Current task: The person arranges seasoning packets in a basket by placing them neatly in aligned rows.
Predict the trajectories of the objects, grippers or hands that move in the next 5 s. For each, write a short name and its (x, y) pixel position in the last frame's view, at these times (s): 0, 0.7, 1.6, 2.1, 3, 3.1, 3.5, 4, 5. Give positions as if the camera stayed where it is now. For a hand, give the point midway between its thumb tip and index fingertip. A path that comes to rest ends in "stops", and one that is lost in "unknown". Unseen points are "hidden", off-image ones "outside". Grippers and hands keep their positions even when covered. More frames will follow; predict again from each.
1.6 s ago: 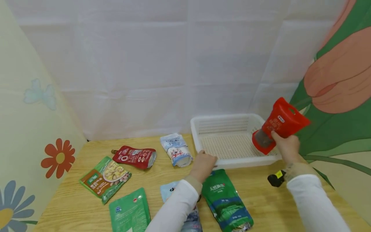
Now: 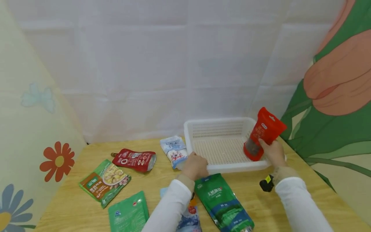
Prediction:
right hand: (271, 139) (266, 139) (262, 143) (263, 143) (263, 141) (263, 142) (262, 141) (261, 141) (266, 141)

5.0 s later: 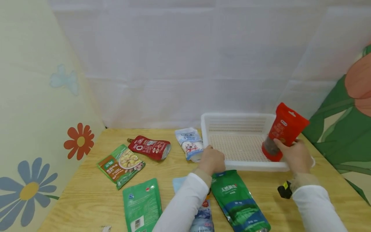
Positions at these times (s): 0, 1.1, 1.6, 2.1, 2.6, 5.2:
right hand: (291, 142) (295, 149) (273, 170) (262, 185) (255, 199) unknown

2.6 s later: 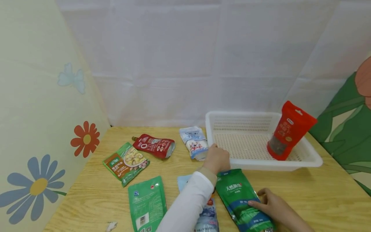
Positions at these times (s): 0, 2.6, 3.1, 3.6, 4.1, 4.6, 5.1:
green and blue salt pouch: (243, 201) hidden (261, 203) (263, 200) (262, 186) (251, 185) (264, 195)
left hand: (233, 163) (234, 162) (235, 156) (236, 186) (246, 205) (245, 202) (246, 207)

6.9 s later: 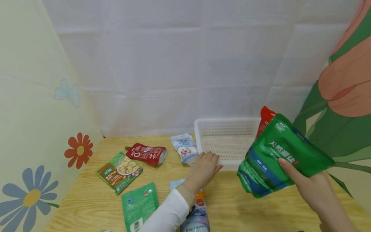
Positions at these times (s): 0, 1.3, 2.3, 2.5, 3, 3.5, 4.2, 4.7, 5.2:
green and blue salt pouch: (279, 157) (253, 132) (252, 142) stops
left hand: (228, 162) (220, 166) (222, 169) (222, 168) stops
right hand: (290, 151) (268, 130) (264, 141) (263, 140) (260, 150) (261, 151) (262, 151) (261, 149) (265, 142)

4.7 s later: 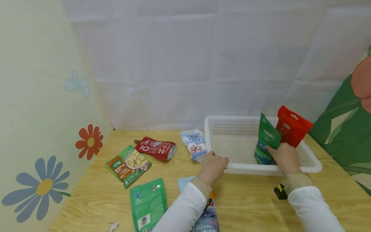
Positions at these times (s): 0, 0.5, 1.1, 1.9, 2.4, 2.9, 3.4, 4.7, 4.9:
left hand: (232, 166) (232, 166) (231, 166) (233, 167) (236, 167) (203, 141) (197, 152) (205, 155) (202, 152)
right hand: (278, 150) (283, 143) (267, 160) (268, 172) stops

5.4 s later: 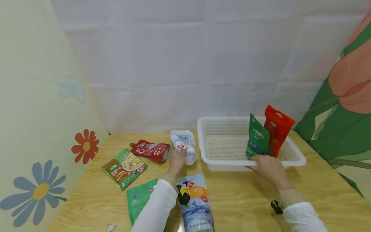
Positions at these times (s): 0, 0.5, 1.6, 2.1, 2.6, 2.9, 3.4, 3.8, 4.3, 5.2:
white and pale blue salt pouch: (184, 146) (184, 137) (208, 142) (214, 144) (220, 145) (229, 151) (239, 152) (259, 144) (270, 130) (241, 131)
white plastic basket: (246, 143) (246, 143) (245, 141) (240, 141) (240, 141) (240, 141) (240, 141) (240, 141) (237, 141) (240, 142)
left hand: (190, 150) (190, 147) (209, 157) (212, 159) (214, 162) (218, 166) (226, 165) (230, 154) (226, 164) (224, 162)
right hand: (259, 167) (258, 167) (253, 166) (254, 161) (245, 152) (241, 155) (250, 151) (267, 146) (277, 134) (254, 136)

